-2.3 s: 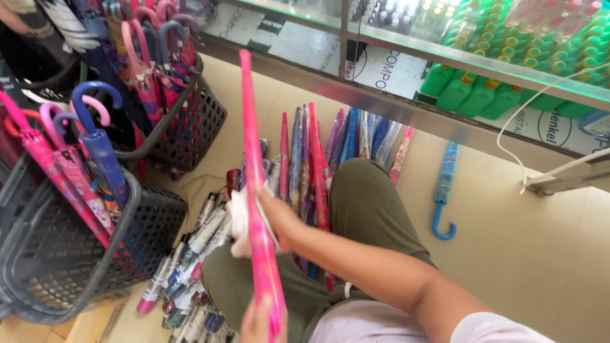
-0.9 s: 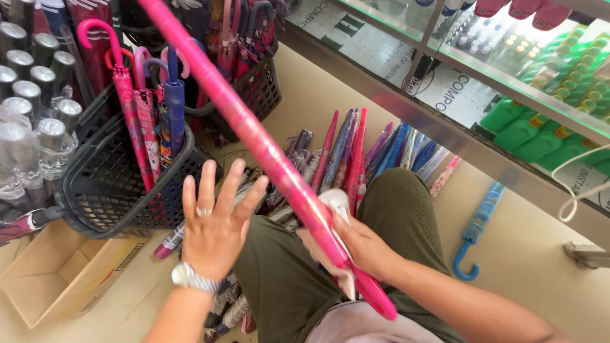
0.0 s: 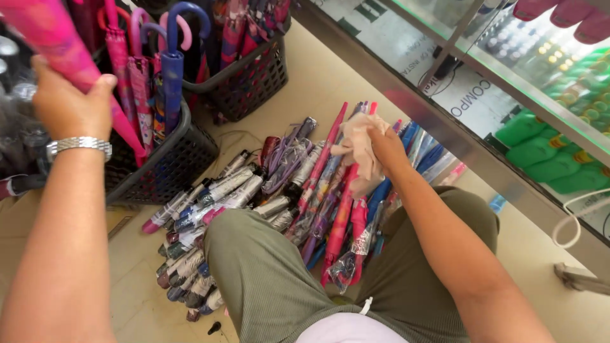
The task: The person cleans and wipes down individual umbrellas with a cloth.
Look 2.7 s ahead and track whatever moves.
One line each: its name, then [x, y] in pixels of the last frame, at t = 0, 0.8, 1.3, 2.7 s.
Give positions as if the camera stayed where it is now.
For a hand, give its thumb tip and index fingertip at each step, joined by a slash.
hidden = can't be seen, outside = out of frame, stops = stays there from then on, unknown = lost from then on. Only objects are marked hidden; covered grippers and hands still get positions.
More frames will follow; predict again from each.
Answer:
pink umbrella with multicolor print: [62, 48] [60, 35] [133, 87] hidden
pink umbrella with cartoon print: [344, 208] [344, 208] [344, 208] [339, 173]
off-white wiping cloth: [360, 148] [337, 135] [333, 128] [438, 72]
left hand: [107, 83]/[57, 61] [88, 47]/[35, 23] [160, 110]/[124, 103] [337, 216]/[324, 205]
right hand: [361, 117]/[353, 115] [341, 123]/[336, 121] [339, 114]/[333, 112] [435, 83]/[455, 55]

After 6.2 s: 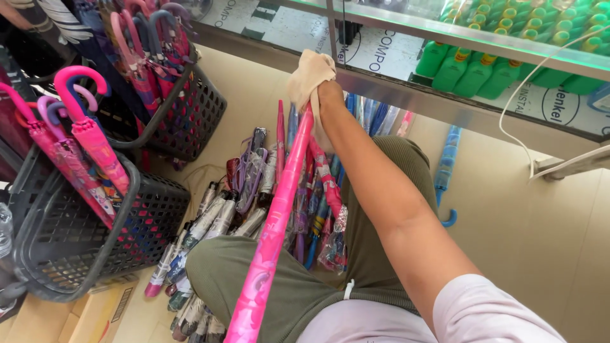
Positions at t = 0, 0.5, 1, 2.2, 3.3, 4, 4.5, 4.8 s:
pink umbrella with cartoon print: [274, 229] [263, 208] [252, 187] [215, 130] [209, 132] [207, 136] [210, 125] [221, 125]
off-white wiping cloth: [311, 81] [314, 110] [264, 137] [233, 199] [244, 196] [270, 210] [255, 189] [255, 205]
right hand: [327, 84]/[312, 89] [320, 76]/[302, 85] [246, 133]/[240, 150] [222, 210]/[216, 211] [228, 220]/[223, 212] [271, 211]/[252, 200] [218, 220]/[217, 204] [224, 219]/[218, 205]

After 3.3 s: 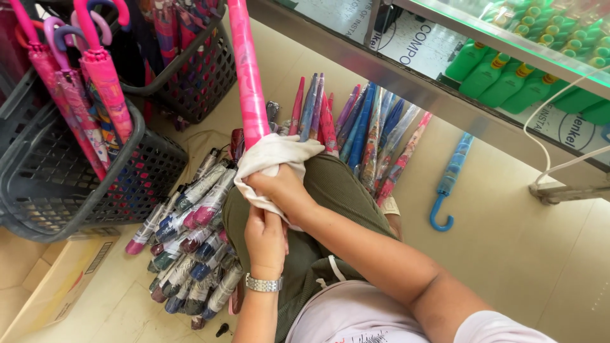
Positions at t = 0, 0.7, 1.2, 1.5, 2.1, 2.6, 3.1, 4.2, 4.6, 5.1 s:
pink umbrella with cartoon print: [249, 81] [252, 82] [257, 71] [267, 75] [284, 184] [275, 161] [272, 77] [131, 104] [144, 193] [159, 206]
off-white wiping cloth: [272, 157] [293, 178] [288, 151] [283, 168] [316, 63] [275, 70] [271, 122] [282, 154] [276, 159] [286, 129]
left hand: [272, 200]/[276, 202] [277, 215]/[273, 205] [279, 204]/[266, 197] [268, 213]/[261, 208] unknown
right hand: [250, 178]/[246, 169] [294, 179]/[277, 163] [245, 175]/[245, 159] [250, 176]/[245, 160] [327, 13]/[314, 17] [280, 40]/[264, 46] [259, 123]/[253, 115] [284, 174]/[272, 164] [287, 177]/[274, 171] [277, 149]/[274, 141]

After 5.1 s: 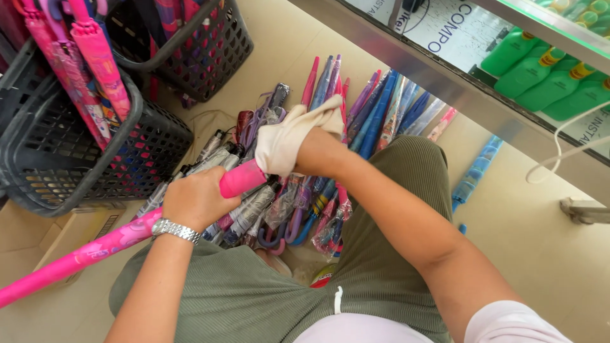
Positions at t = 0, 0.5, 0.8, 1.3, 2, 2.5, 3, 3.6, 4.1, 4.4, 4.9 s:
pink umbrella with cartoon print: [143, 227] [161, 211] [157, 212] [138, 226] [142, 232] [146, 222] [168, 219] [183, 213] [164, 222] [157, 215] [148, 208]
off-white wiping cloth: [289, 140] [282, 149] [276, 151] [278, 133] [261, 154] [273, 146] [296, 135] [298, 148] [337, 75] [290, 118] [287, 130]
left hand: [235, 193]/[222, 185] [244, 183]/[233, 177] [241, 189]/[228, 179] [212, 192]/[201, 178] [220, 197]/[209, 183] [217, 186]/[206, 175] [240, 177]/[224, 166] [251, 165]/[233, 160] [229, 164]/[211, 159] [230, 174]/[213, 165] [226, 178]/[212, 169]
right hand: [278, 162]/[275, 153] [274, 175]/[271, 164] [275, 173]/[273, 164] [280, 135]/[274, 129] [261, 176]/[250, 153] [273, 135]/[268, 132] [320, 101]/[300, 100] [315, 109]/[290, 110] [311, 73]/[302, 71] [262, 125]/[266, 115] [259, 149]/[266, 146]

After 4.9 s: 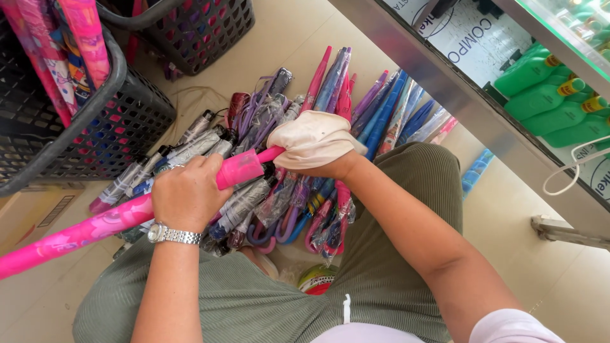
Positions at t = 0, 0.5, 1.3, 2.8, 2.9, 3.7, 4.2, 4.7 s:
pink umbrella with cartoon print: [133, 213] [130, 209] [126, 201] [79, 238] [97, 249] [103, 220] [67, 224] [119, 220]
off-white wiping cloth: [313, 140] [307, 140] [300, 157] [294, 152] [292, 154] [309, 155] [361, 117] [295, 199]
left hand: [228, 181]/[215, 170] [231, 185]/[220, 172] [231, 189]/[223, 173] [239, 206]/[225, 169] [245, 213]/[234, 176] [249, 205]/[237, 168] [177, 202]/[159, 155] [260, 205]/[243, 160]
right hand: [277, 157]/[285, 155] [299, 167]/[285, 163] [283, 176]/[286, 173] [270, 190]/[258, 174] [268, 189]/[260, 170] [283, 172]/[277, 164] [326, 139]/[319, 125] [294, 167]/[288, 151]

